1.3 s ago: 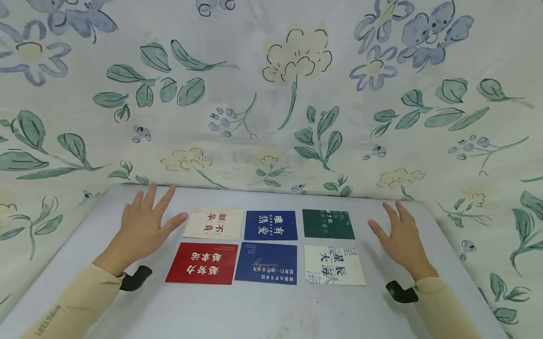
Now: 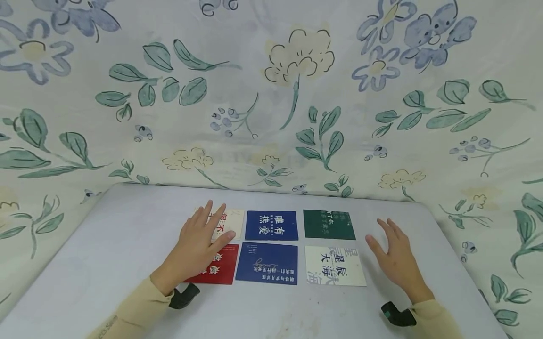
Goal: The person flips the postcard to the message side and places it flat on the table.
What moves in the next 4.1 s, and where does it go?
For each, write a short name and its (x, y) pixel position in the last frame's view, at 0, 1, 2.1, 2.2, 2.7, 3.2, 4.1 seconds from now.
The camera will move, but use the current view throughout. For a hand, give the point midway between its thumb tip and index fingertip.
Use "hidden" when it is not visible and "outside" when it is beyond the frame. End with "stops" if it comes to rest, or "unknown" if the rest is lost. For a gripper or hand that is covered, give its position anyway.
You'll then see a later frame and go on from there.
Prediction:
left hand: (217, 219) (262, 237) (299, 252) (301, 253) (302, 258) (302, 260) (292, 258)
right hand: (358, 228) (348, 242) (344, 249) (344, 250) (340, 255) stops

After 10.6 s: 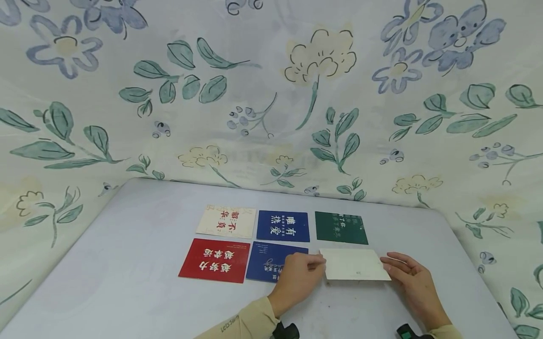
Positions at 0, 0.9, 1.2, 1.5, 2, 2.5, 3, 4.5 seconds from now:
left hand: (311, 260) (312, 268) (312, 269) (312, 269) (312, 269) (311, 265) (310, 260) (309, 232)
right hand: (369, 256) (365, 259) (363, 261) (361, 263) (360, 263) (361, 262) (362, 261) (356, 227)

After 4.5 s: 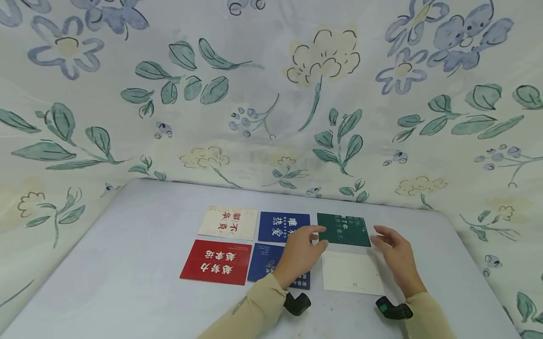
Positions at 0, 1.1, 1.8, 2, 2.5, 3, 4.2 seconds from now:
dark green postcard: (344, 230) (344, 230) (344, 230) (343, 230) (344, 226) (345, 223) (347, 219)
left hand: (311, 233) (312, 220) (316, 226) (317, 226) (315, 223) (315, 220) (314, 217)
right hand: (359, 228) (354, 223) (348, 226) (349, 224) (355, 224) stops

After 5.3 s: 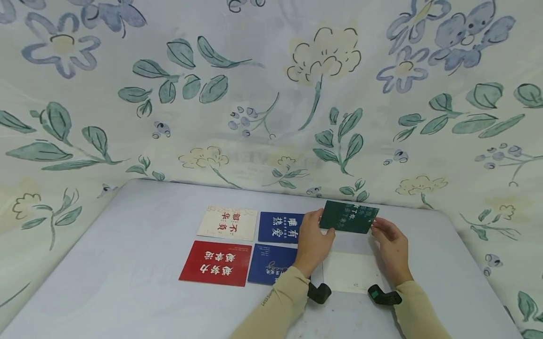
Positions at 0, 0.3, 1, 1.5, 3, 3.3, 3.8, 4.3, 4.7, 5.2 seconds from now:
dark green postcard: (349, 217) (349, 217) (352, 218) (351, 219) (347, 225) (347, 227) stops
left hand: (313, 217) (313, 217) (313, 217) (312, 219) (311, 222) (312, 223) (312, 226) (314, 228) (315, 229) (315, 223)
right hand: (360, 221) (360, 222) (363, 220) (365, 220) (359, 225) (359, 226) (356, 230) (354, 232) (354, 232) (357, 228)

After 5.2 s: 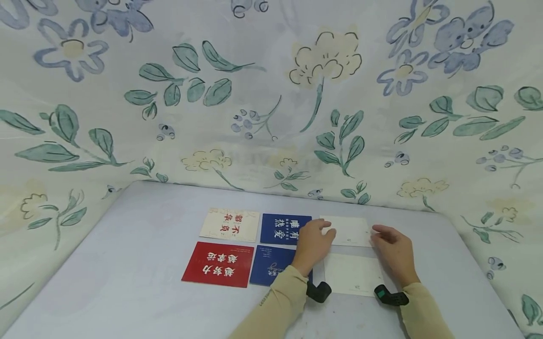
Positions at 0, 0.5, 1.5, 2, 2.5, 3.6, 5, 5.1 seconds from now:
left hand: (317, 224) (314, 215) (288, 207) (269, 208) (261, 210) (261, 222) (261, 218) (260, 217)
right hand: (358, 230) (351, 228) (320, 225) (310, 224) (299, 223) (292, 227) (296, 223) (297, 223)

